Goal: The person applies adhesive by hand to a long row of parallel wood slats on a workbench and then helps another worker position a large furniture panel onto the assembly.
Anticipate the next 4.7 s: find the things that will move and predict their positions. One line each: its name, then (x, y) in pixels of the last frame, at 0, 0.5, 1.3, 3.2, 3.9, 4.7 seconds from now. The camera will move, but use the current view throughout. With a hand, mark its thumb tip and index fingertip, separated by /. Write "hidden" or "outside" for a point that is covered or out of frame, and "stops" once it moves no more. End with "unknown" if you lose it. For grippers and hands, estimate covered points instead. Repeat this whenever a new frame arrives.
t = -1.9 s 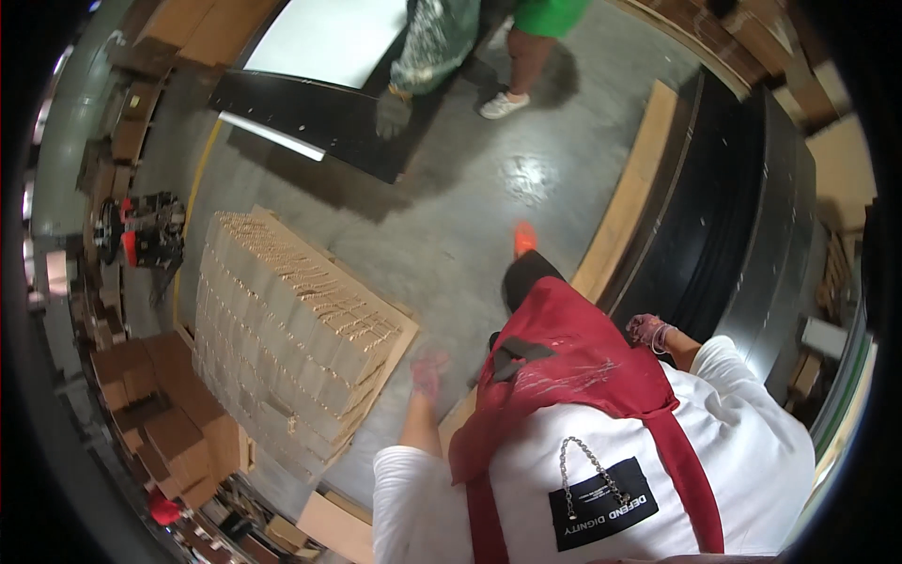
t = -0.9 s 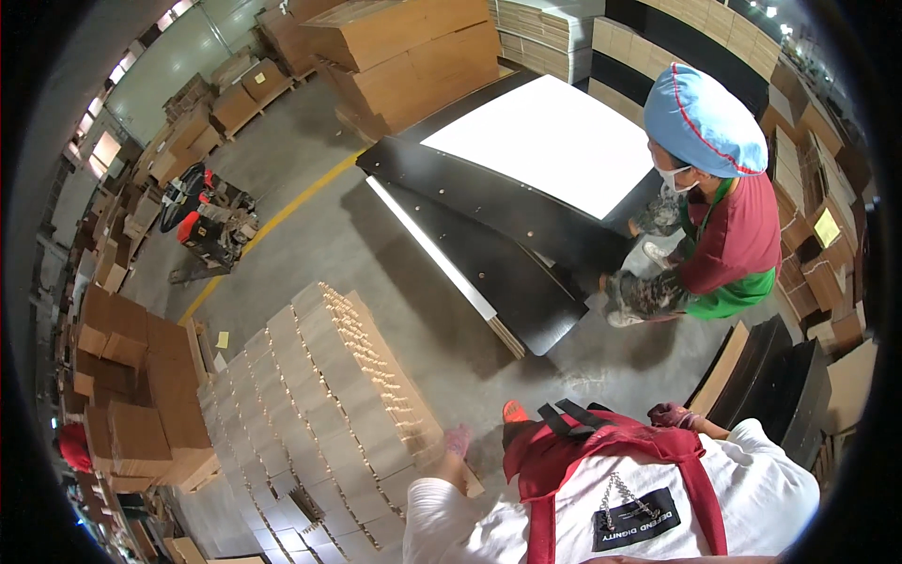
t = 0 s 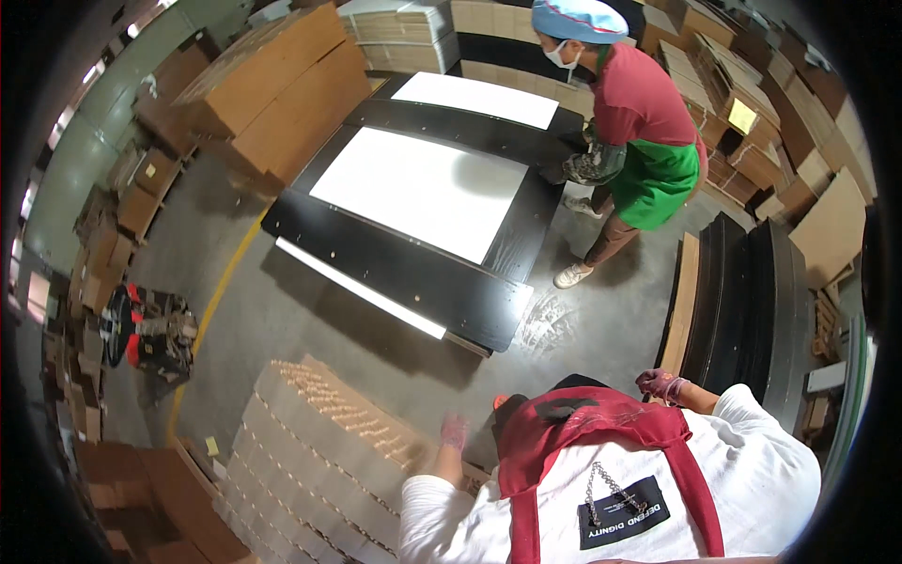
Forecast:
left hand: (458, 415)/(465, 413) (456, 417)/(458, 414) (460, 400)/(464, 398) (346, 396)/(352, 394) (441, 420)/(444, 417) (440, 425)/(442, 418)
right hand: (640, 388)/(637, 388) (631, 391)/(628, 391) (630, 404)/(629, 399) (481, 360)/(485, 355) (619, 387)/(616, 386) (613, 380)/(609, 381)

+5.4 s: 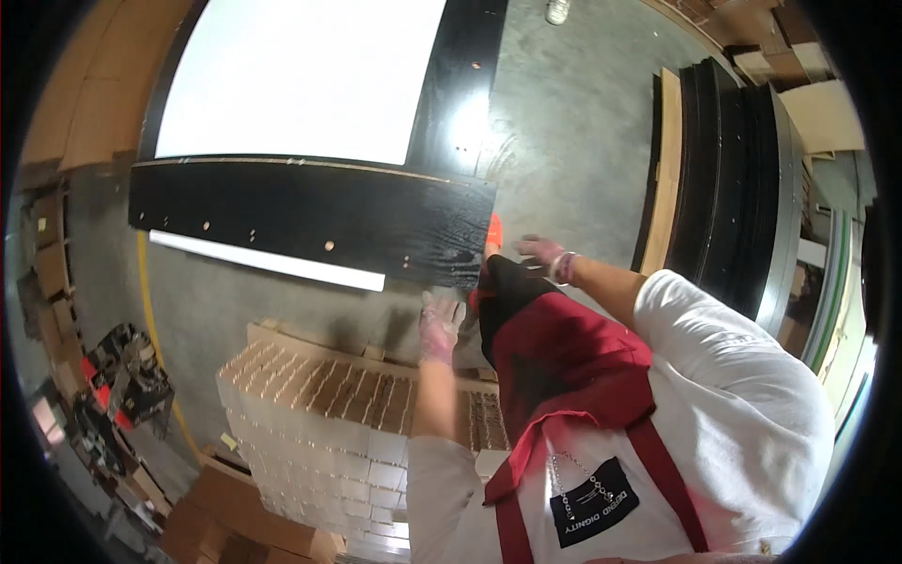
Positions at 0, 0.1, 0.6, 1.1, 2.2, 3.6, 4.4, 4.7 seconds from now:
long black wood panel with drilled holes: (303, 214) (310, 213) (312, 212) (304, 203) (283, 205) (283, 205) (259, 159) (256, 180)
left hand: (422, 300)/(432, 294) (429, 283)/(440, 281) (440, 281)/(456, 276) (438, 282)/(448, 284) (503, 301)/(496, 290) (440, 254)/(436, 253) (507, 179)/(503, 190) (512, 175)/(505, 187)
right hand: (517, 249)/(517, 239) (494, 235)/(502, 232) (473, 227)/(475, 226) (491, 225)/(493, 195) (671, 299)/(666, 290) (600, 50)/(597, 58) outside outside/(524, 6)

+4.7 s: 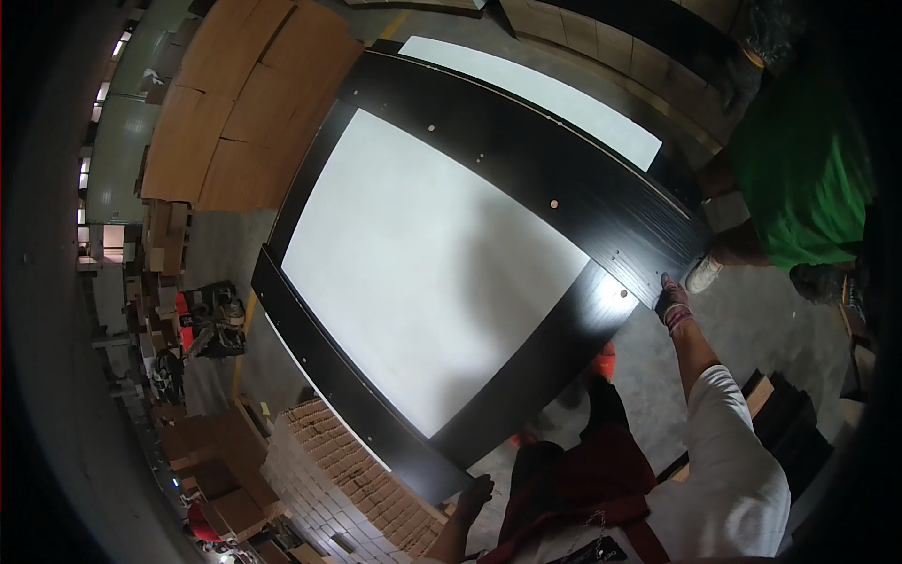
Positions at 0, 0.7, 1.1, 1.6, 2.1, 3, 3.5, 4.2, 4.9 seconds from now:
long black wood panel with drilled holes: (338, 388) (355, 370) (345, 374) (359, 383) stops
long black wood panel with drilled holes: (521, 155) (570, 159) (543, 155) (532, 157) (490, 154) stops
left hand: (486, 483)/(487, 476) (488, 474)/(489, 464) (496, 475)/(497, 466) (510, 476)/(512, 463) (472, 483)/(482, 483) (474, 518)/(476, 511) (469, 488)/(469, 482) (469, 540)/(473, 537) (440, 532)/(446, 523)
right hand: (666, 270)/(662, 276) (663, 267)/(666, 273) (662, 269)/(663, 270) (674, 265)/(671, 269) (630, 467)/(630, 466) (609, 542)/(609, 541) (577, 548)/(580, 543) (534, 508)/(532, 499) (551, 546)/(556, 541)

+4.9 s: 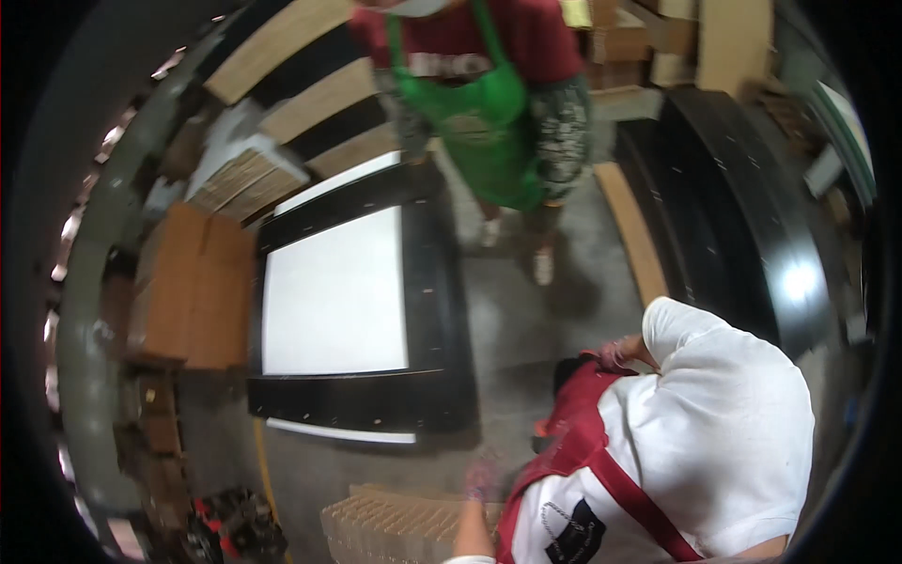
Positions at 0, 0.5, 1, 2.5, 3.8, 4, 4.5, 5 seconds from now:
left hand: (486, 427)/(487, 420) (577, 381)/(573, 368) (451, 431)/(452, 427) (654, 405)/(650, 400) (626, 404)/(624, 396) (624, 409)/(618, 408) (613, 405)/(612, 404) (633, 405)/(625, 402)
right hand: (600, 369)/(601, 366) (690, 404)/(689, 410) (657, 487)/(656, 482) (653, 545)/(652, 544) (736, 432)/(735, 431) (732, 448)/(733, 447) (738, 447)/(737, 450) (729, 458)/(728, 461)

